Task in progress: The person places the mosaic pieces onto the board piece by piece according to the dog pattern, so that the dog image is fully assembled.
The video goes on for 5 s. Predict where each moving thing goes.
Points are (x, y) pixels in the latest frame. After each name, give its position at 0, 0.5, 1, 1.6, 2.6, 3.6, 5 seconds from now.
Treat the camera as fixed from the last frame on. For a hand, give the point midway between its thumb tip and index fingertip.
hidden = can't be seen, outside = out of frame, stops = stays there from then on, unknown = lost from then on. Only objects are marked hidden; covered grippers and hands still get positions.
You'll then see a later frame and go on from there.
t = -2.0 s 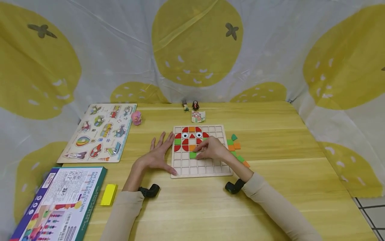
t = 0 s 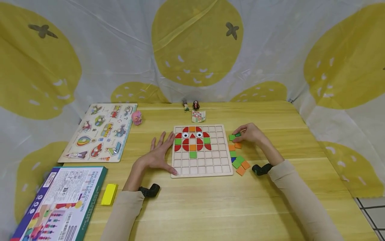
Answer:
green square tile: (232, 137) (231, 136) (196, 161) (193, 162) stops
right hand: (230, 139) (226, 138) (194, 162) (190, 163) (235, 151) (231, 148) (231, 147)

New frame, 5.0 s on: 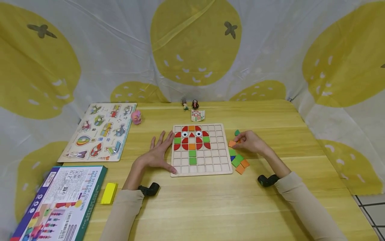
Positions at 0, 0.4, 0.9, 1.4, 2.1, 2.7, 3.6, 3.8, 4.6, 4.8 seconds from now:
orange square tile: (232, 143) (224, 143) (201, 152) stops
orange square tile: hidden hidden (241, 142) (241, 142) (241, 142) (241, 141) (208, 152) stops
right hand: (230, 146) (222, 142) (198, 151) (196, 153) (196, 154) (238, 142) (205, 154) (203, 153) (241, 162) (240, 158)

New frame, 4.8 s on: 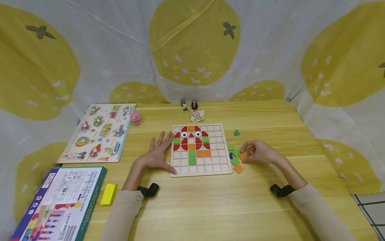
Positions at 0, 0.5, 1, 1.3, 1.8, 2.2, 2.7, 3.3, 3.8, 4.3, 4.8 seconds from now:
orange square tile: (244, 157) (244, 151) (209, 161) stops
orange square tile: (239, 169) (239, 169) (239, 169) (239, 169) (239, 169) (238, 169) (240, 162) (202, 160) stops
right hand: (239, 158) (239, 153) (206, 162) (205, 162) (221, 152) (233, 171) (235, 165) (197, 162) (195, 162) (195, 162) (219, 147)

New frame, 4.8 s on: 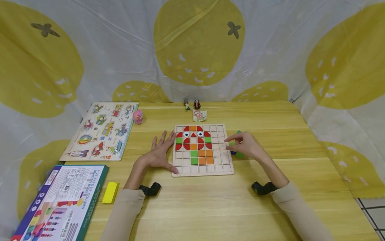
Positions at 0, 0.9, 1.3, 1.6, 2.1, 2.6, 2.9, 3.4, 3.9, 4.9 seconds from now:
green square tile: (240, 147) (242, 145) (208, 161) (195, 170) stops
teal quarter-circle tile: (239, 132) (239, 132) (239, 132) (239, 132) (239, 132) (239, 132) (239, 132) (239, 132) (238, 134) (216, 153)
right hand: (221, 147) (240, 146) (208, 162) (194, 172) (189, 172) (189, 171) (190, 167) (237, 133) (236, 134) (213, 154)

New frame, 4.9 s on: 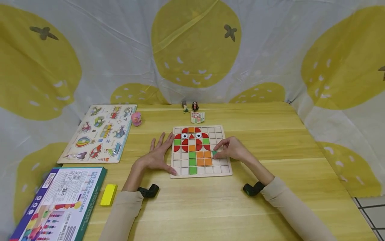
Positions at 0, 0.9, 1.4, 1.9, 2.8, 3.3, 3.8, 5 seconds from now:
blue semicircle tile: hidden (231, 153) (227, 152) (222, 154) stops
green square tile: (230, 146) (230, 146) hidden hidden (232, 146) (216, 159) stops
right hand: (211, 155) (227, 155) (224, 153) (219, 156) (229, 147) (212, 160) (213, 162) (229, 159)

